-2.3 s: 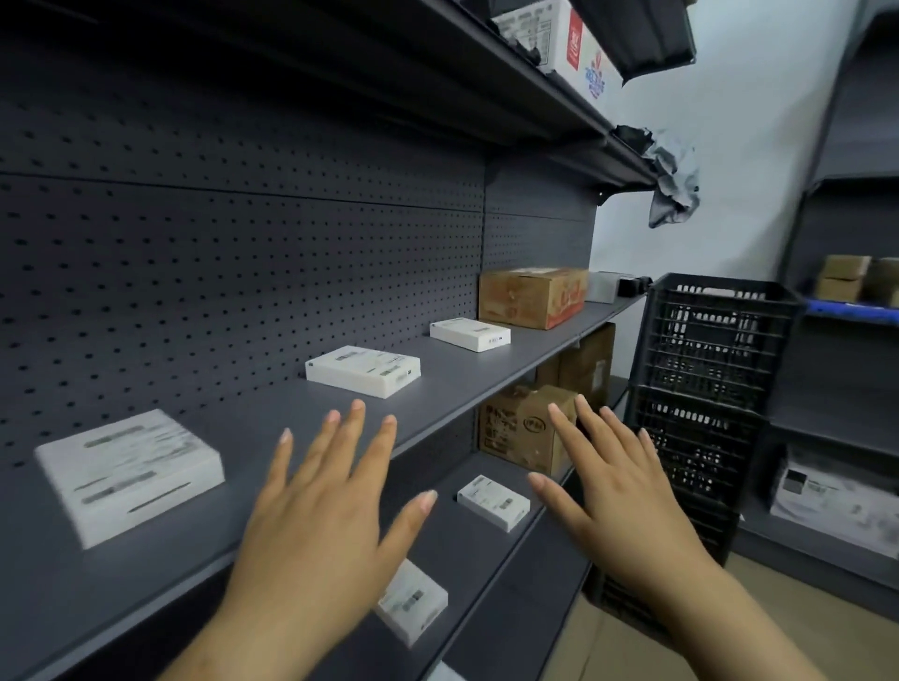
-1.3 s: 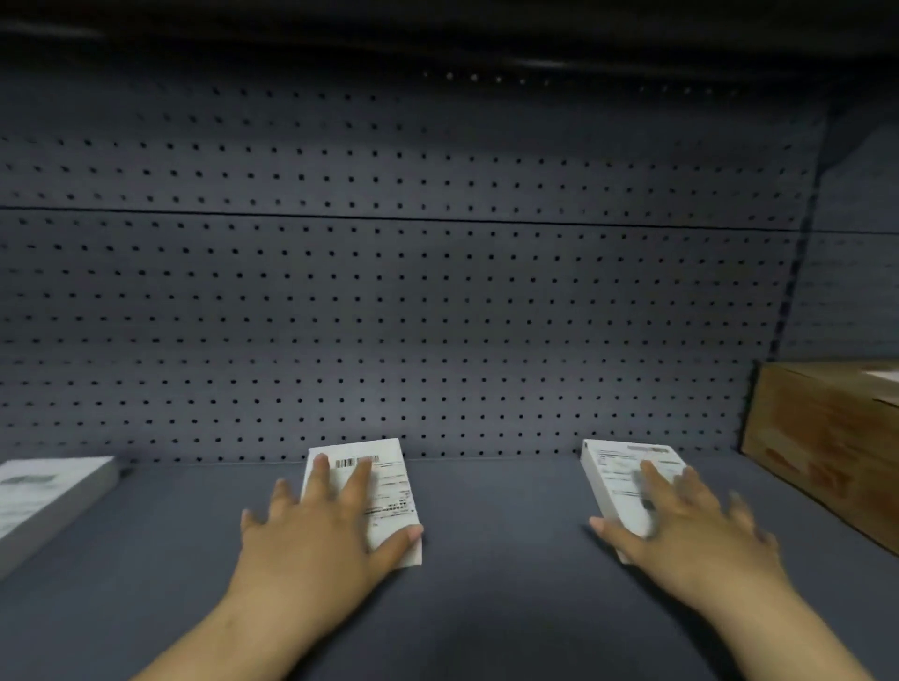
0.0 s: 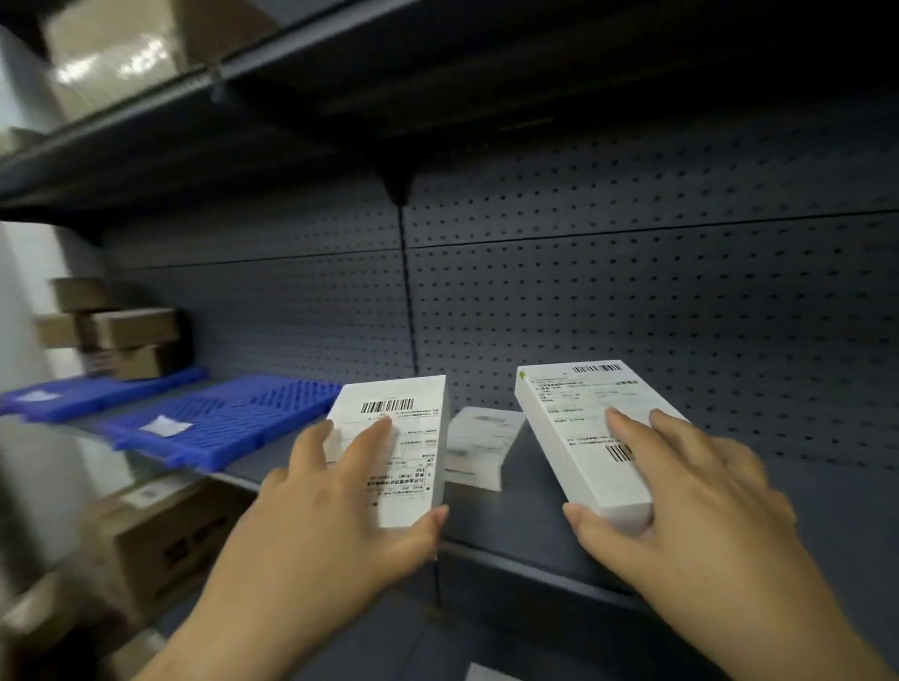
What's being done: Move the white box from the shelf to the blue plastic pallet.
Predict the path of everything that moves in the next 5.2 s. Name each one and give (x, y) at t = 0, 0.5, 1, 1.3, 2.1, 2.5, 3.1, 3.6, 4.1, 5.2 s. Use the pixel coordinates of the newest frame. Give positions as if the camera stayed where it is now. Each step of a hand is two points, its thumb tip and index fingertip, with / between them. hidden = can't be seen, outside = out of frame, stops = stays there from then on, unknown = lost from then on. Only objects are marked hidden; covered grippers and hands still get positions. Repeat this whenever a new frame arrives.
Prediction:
white box with barcode label: (391, 447) (14, 457) (87, 380) (149, 365) (232, 378) (211, 374) (224, 376) stops
white box with barcode label: (597, 435) (209, 425) (194, 366) (219, 361) (279, 383) (274, 381) (279, 395) stops
left hand: (445, 532)/(398, 395) (12, 505)/(21, 407) (71, 403)/(93, 351) (126, 379)/(161, 348) (211, 388)/(245, 368) (175, 377)/(237, 362) (105, 409)/(185, 371) outside outside outside
right hand: (555, 494)/(603, 380) (152, 474)/(233, 376) (156, 388)/(212, 340) (184, 376)/(232, 340) (245, 403)/(278, 373) (235, 400)/(278, 371) (111, 463)/(182, 410) outside unknown

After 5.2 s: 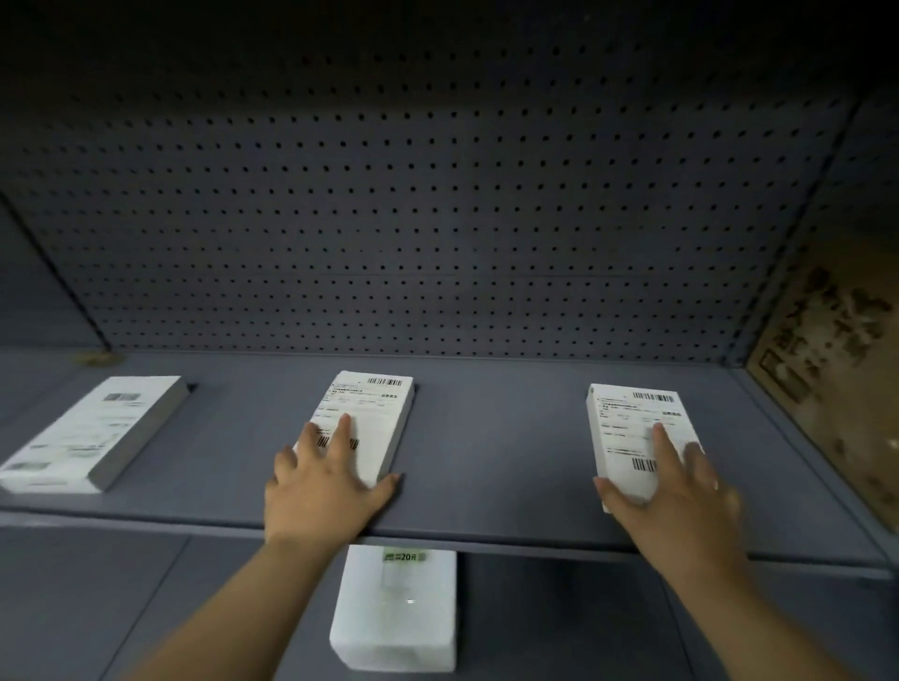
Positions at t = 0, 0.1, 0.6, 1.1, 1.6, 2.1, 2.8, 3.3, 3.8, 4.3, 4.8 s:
white box with barcode label: (360, 425) (363, 424) (213, 380) hidden hidden hidden outside outside outside stops
white box with barcode label: (641, 441) (643, 442) (553, 370) hidden hidden hidden outside outside outside stops
left hand: (399, 467)/(345, 410) (393, 465)/(350, 407) (223, 488)/(203, 400) unknown
right hand: (600, 470)/(663, 417) (600, 471)/(660, 417) (494, 461)/(549, 385) unknown

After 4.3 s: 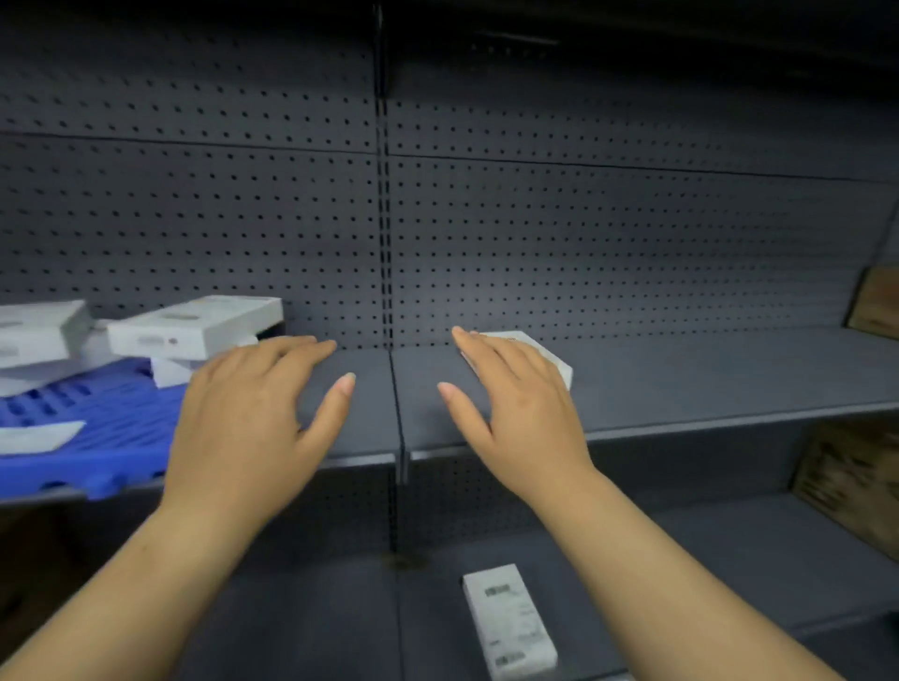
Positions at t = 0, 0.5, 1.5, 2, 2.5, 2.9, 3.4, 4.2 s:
white box with barcode label: (508, 619) (508, 619) (541, 596) (792, 596) (844, 338) (728, 301) (688, 300) (428, 282)
white box with barcode label: (534, 357) (534, 357) (534, 357) (534, 357) (534, 357) (524, 347) (520, 345) (120, 239)
left hand: (344, 375)/(325, 353) (501, 640)/(460, 580) (498, 648)/(459, 580) (683, 592)/(632, 483) (624, 363)/(557, 307) (585, 350)/(517, 313) (562, 355)/(511, 309) (202, 287)/(58, 148)
right hand: (445, 379)/(453, 336) (555, 610)/(551, 560) outside/(536, 604) (797, 664)/(800, 602) (869, 415)/(895, 309) (736, 348)/(749, 280) (694, 342)/(701, 283) (405, 344)/(437, 265)

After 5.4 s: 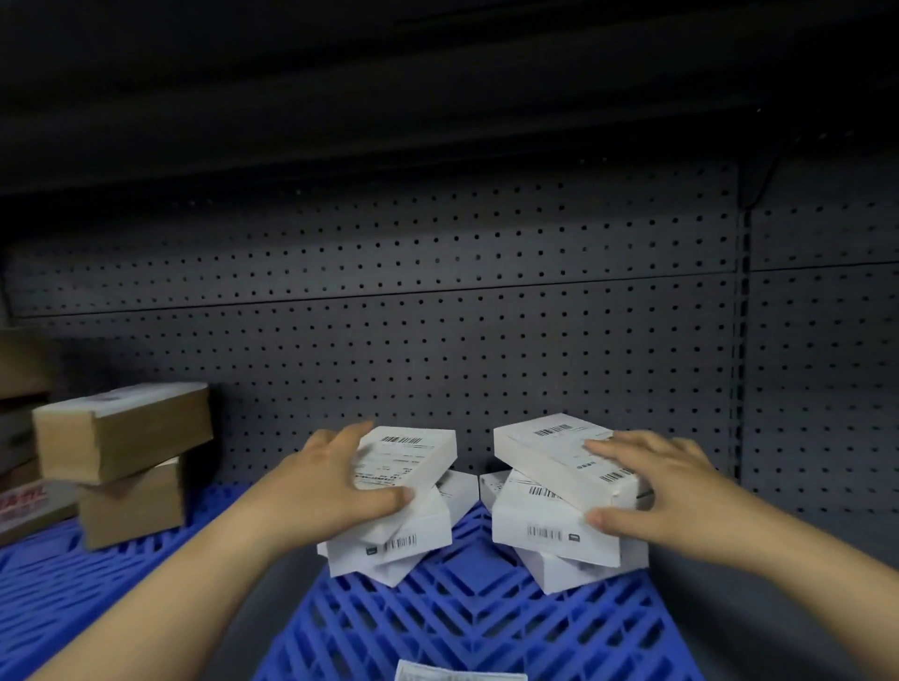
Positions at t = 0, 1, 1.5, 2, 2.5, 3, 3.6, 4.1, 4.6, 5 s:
white box with barcode label: (414, 550) (414, 550) (405, 567) (397, 559) (412, 558) (411, 556) (408, 558) (406, 551) (399, 548) (399, 548)
white box with barcode label: (391, 535) (377, 551) (401, 544) (396, 528) (405, 526) (410, 523) (412, 524) (409, 519) stops
white box with barcode label: (396, 470) (343, 476) (378, 471) (386, 460) (388, 457) (401, 453) (410, 456) stops
left hand: (417, 490)/(382, 412) (262, 475)/(353, 464) (327, 509)/(324, 455) (322, 496)/(349, 467) (336, 508)/(364, 474) (357, 502)/(361, 463) (363, 514)/(354, 460) (361, 509)/(372, 468) (341, 487)/(341, 443) (509, 471)/(501, 453)
right hand: (576, 513)/(576, 430) (300, 475)/(384, 453) (377, 466)/(398, 464) (406, 469)/(434, 430) (416, 465)/(440, 433) (429, 500)/(401, 462) (421, 517)/(406, 483) (423, 506)/(411, 489) (399, 500)/(403, 471) (643, 436)/(648, 441)

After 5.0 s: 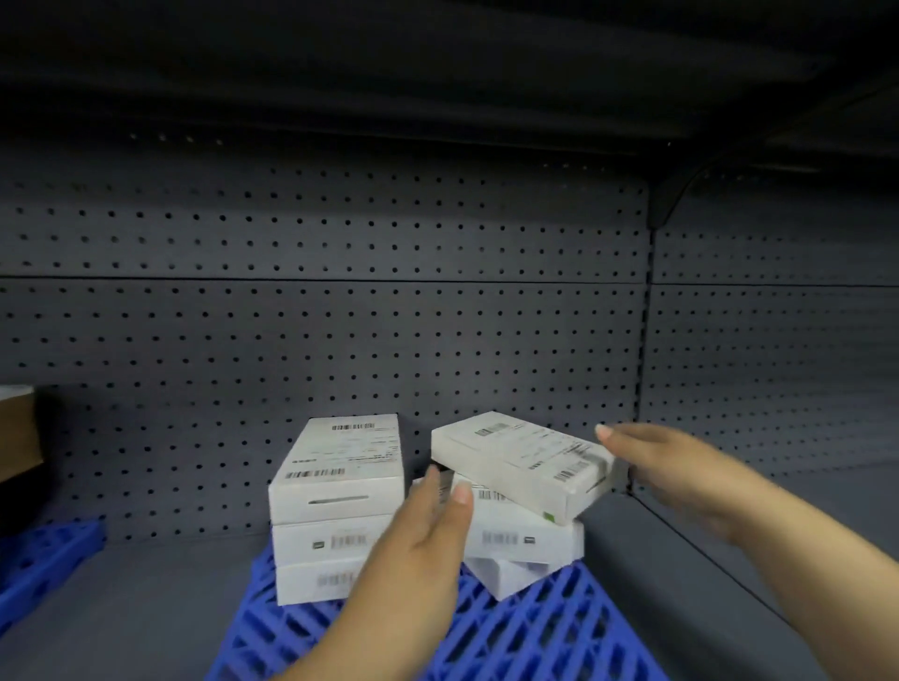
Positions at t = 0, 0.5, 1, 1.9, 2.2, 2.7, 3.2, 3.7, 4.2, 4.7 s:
white box with barcode label: (508, 574) (508, 574) (535, 567) (527, 571) (521, 568) (527, 566) (529, 568) (522, 558) stops
white box with barcode label: (520, 534) (545, 538) (546, 533) (517, 530) (511, 524) (519, 522) stops
white box with barcode label: (523, 461) (523, 466) (516, 461) (502, 459) stops
left hand: (473, 481)/(454, 460) (508, 503)/(489, 469) (490, 476)/(480, 474) (503, 508)/(504, 464) (486, 496)/(490, 459) (471, 482)/(482, 467) (497, 513)/(483, 465) (490, 537)/(456, 462) (471, 480)/(464, 443) (471, 481)/(466, 446)
right hand: (589, 435)/(584, 438) (578, 483)/(557, 456) (584, 507)/(547, 472) (561, 522)/(547, 489) (555, 510)/(538, 484) (556, 507)/(542, 486) (549, 556)/(538, 481) (543, 536)/(530, 469) (565, 476)/(541, 487) (563, 479)/(537, 491)

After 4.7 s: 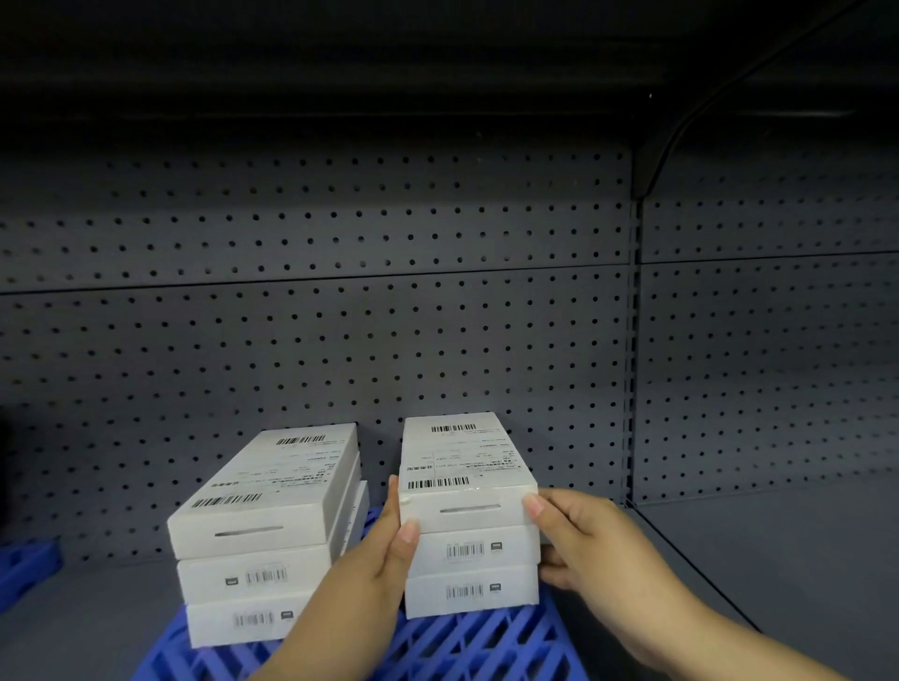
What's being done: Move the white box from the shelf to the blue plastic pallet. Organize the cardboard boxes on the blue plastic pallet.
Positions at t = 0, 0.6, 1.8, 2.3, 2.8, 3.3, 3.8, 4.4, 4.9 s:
white box with barcode label: (253, 619) (253, 619) (253, 619) (262, 619) (268, 617) (284, 612) (274, 614) stops
white box with barcode label: (472, 591) (472, 592) (406, 605) stops
white box with barcode label: (258, 576) (258, 576) (258, 576) (270, 573) (276, 571) (291, 568) (280, 571) (280, 571) (268, 572)
white box with barcode label: (267, 487) (267, 487) (267, 487) (271, 488) (279, 488) (292, 486) (286, 487) (287, 487) (265, 489)
left hand: (409, 505)/(415, 461) (412, 507)/(415, 464) (143, 513)/(252, 510) (166, 500)/(271, 520) (175, 504)/(271, 518) (229, 645)/(244, 514) (247, 610)/(223, 497) (241, 608)/(227, 499) (197, 624)/(172, 503)
right hand: (522, 498)/(489, 514) (519, 504)/(485, 515) (278, 577)/(290, 565) (254, 582)/(302, 523) (260, 590)/(322, 522) (309, 617)/(357, 507) (304, 630)/(342, 495) (289, 641)/(339, 513) (251, 671)/(334, 500)

